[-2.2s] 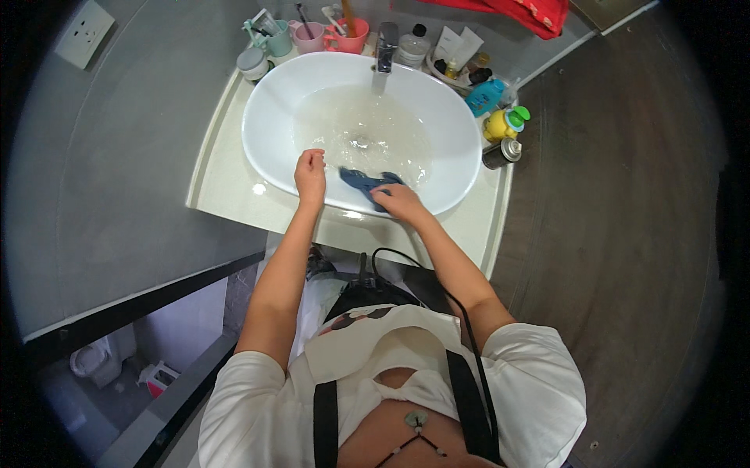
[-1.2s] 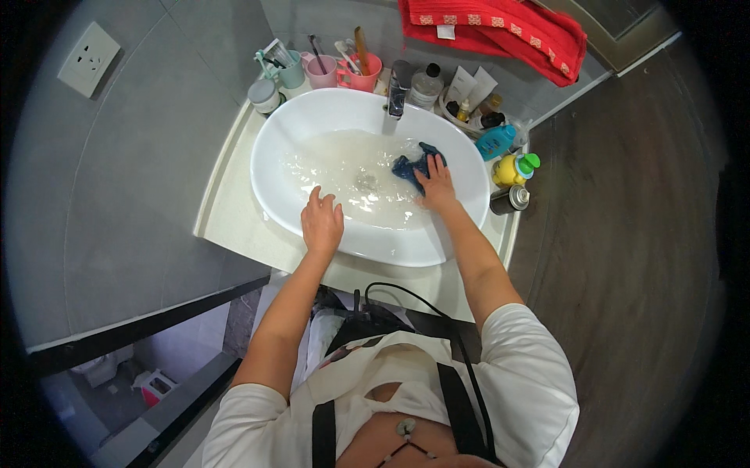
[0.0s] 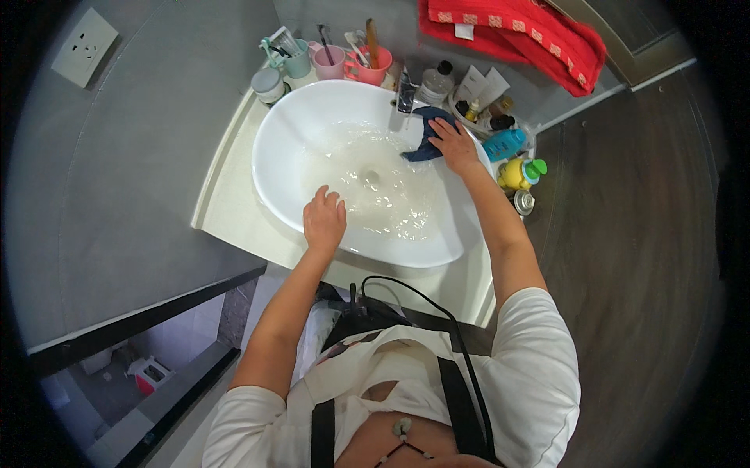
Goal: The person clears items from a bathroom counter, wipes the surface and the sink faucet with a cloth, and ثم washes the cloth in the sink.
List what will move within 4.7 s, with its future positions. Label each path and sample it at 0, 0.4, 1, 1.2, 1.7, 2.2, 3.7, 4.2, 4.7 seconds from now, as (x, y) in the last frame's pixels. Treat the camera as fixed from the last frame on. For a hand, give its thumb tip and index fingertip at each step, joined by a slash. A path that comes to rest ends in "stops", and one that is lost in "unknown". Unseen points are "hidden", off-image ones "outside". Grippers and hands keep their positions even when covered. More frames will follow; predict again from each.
dark blue cloth: (429, 132) (461, 170) (411, 233) (381, 228) (285, 145) (338, 89) (380, 132) (313, 104) (304, 157)
left hand: (341, 203)/(336, 197) (339, 201)/(334, 195) (333, 206)/(331, 199) (303, 204)/(304, 196) (264, 173)/(266, 162) (276, 175)/(281, 165) (277, 178)/(281, 166) (278, 177)/(283, 163) (273, 171)/(270, 154)
right hand: (444, 148)/(433, 140) (469, 193)/(464, 181) (416, 248)/(417, 237) (384, 240)/(381, 230) (286, 172)/(284, 151) (335, 107)/(345, 85) (380, 151)/(378, 131) (327, 104)/(319, 92) (300, 172)/(287, 159)

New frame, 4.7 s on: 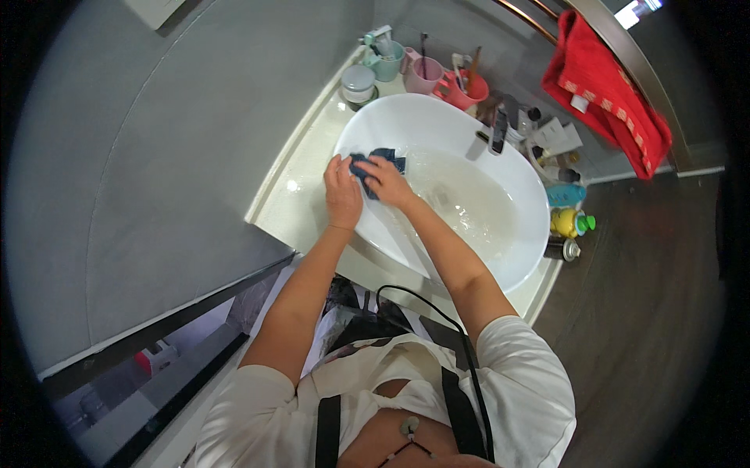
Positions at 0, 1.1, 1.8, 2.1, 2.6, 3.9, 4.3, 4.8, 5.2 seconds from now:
dark blue cloth: (377, 166) (438, 176) (476, 178) (488, 218) (462, 241) (492, 226) stops
left hand: (351, 178)/(350, 159) (366, 198)/(372, 182) (363, 195)/(369, 181) (363, 194)/(369, 181) (365, 198)/(372, 183) stops
right hand: (371, 181)/(360, 165) (408, 194)/(398, 184) (447, 189)/(433, 172) (453, 218)/(442, 203) (429, 234)/(421, 221) (437, 202)/(439, 203) stops

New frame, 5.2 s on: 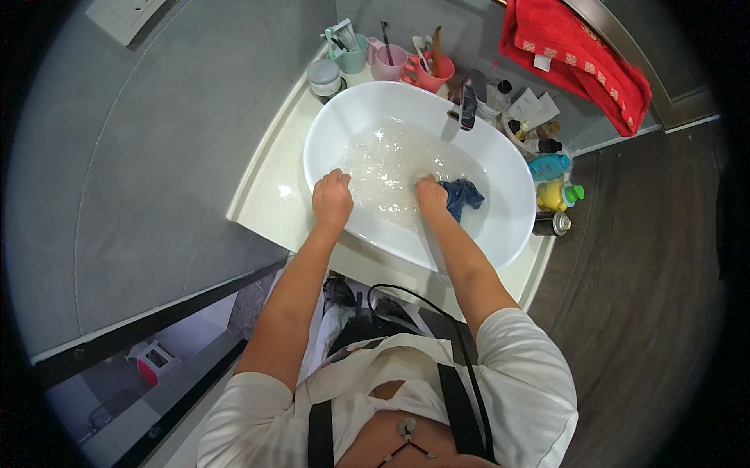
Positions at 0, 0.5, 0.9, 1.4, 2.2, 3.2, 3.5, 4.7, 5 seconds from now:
dark blue cloth: (463, 197) (463, 197) (463, 197) (463, 197) (463, 197) (463, 197) (463, 197) (458, 192) (460, 219)
white toothbrush: (421, 54) (421, 54) (421, 54) (421, 54) (421, 54) (437, 85) (442, 181) (426, 179) (443, 207)
right hand: (423, 187)/(423, 184) (425, 183)/(429, 180) (425, 182)/(430, 183) (425, 184)/(427, 188) (424, 124)/(429, 125) (466, 93)/(463, 81) (455, 180)/(455, 174) (437, 194)/(444, 184) (450, 224)/(459, 216)

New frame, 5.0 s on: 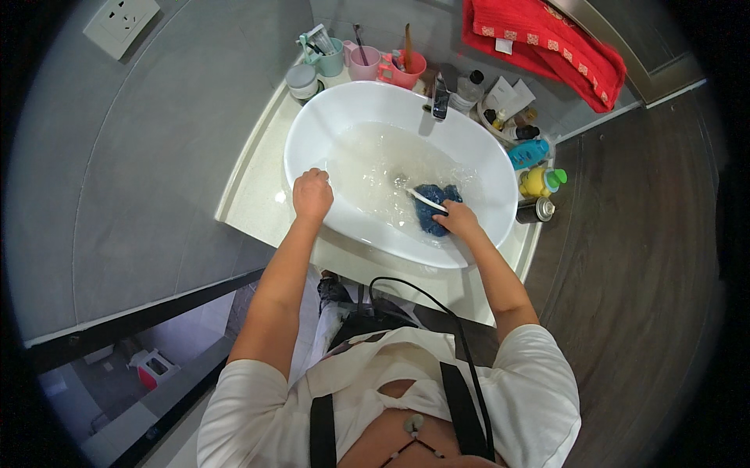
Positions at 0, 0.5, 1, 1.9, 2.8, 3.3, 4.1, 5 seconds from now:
dark blue cloth: (436, 207) (372, 203) (368, 199) (364, 199) (363, 195) (361, 192) (357, 189) (409, 208)
white toothbrush: (427, 200) (367, 170) (428, 176) (419, 180) (420, 157) (438, 80) (422, 68) hidden
left hand: (324, 183)/(326, 179) (350, 180)/(343, 171) (353, 199)/(351, 193) (357, 198)/(355, 193) (356, 198)/(355, 193) (358, 199)/(356, 193) (361, 201)/(358, 194) (394, 216)/(395, 202)
right hand: (434, 217)/(443, 208) (379, 193)/(370, 194) (443, 178)/(447, 179) (435, 187)/(431, 183) (435, 155)/(435, 153) (455, 95)/(452, 87) (420, 73)/(426, 47) (410, 197)/(407, 186)

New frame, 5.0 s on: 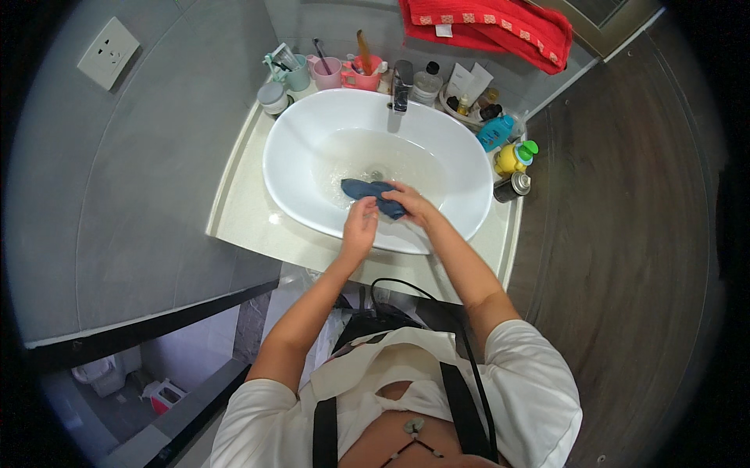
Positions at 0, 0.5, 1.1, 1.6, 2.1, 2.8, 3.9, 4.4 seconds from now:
dark blue cloth: (374, 194) (447, 142) (411, 221) (301, 181) (329, 115) (448, 152) (386, 195) (387, 166)
left hand: (371, 211)/(370, 198) (344, 211)/(348, 201) (334, 204)/(337, 195) (273, 190)/(277, 183) (278, 192)/(282, 185) (305, 208)/(306, 198) (324, 213)/(325, 205) (366, 153)/(377, 147)
right hand: (385, 192)/(381, 183) (468, 152)/(459, 139) (414, 232)/(419, 229) (295, 170)/(301, 172) (345, 93)/(333, 97) (469, 148)/(461, 140) (395, 191)/(381, 182) (403, 170)/(398, 149)

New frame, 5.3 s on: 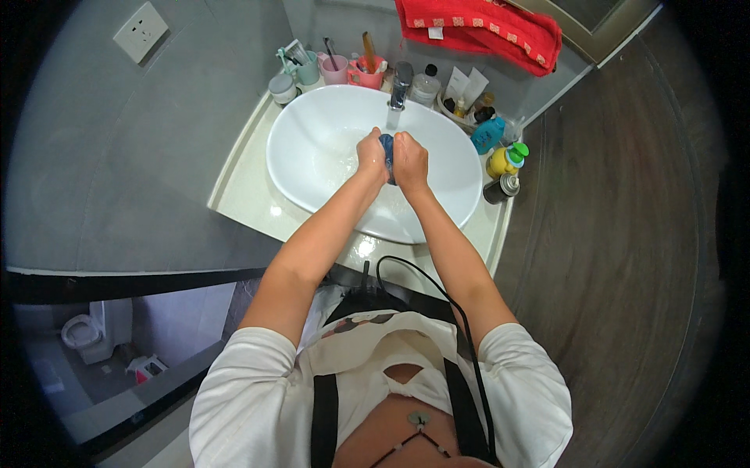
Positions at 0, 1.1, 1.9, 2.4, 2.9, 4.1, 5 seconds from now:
dark blue cloth: (388, 157) (474, 249) (326, 224) (272, 179) (278, 126) (421, 263) (434, 125)
left hand: (375, 126)/(382, 137) (349, 200)/(356, 199) (260, 229)/(266, 226) (231, 206)/(235, 203) (229, 212)/(231, 209) (279, 179)/(284, 174) (323, 168)/(326, 166)
right hand: (397, 136)/(396, 145) (475, 257)/(483, 249) (320, 243)/(321, 218) (268, 199)/(267, 175) (273, 139)/(272, 126) (434, 258)/(420, 252) (445, 122)/(444, 101)

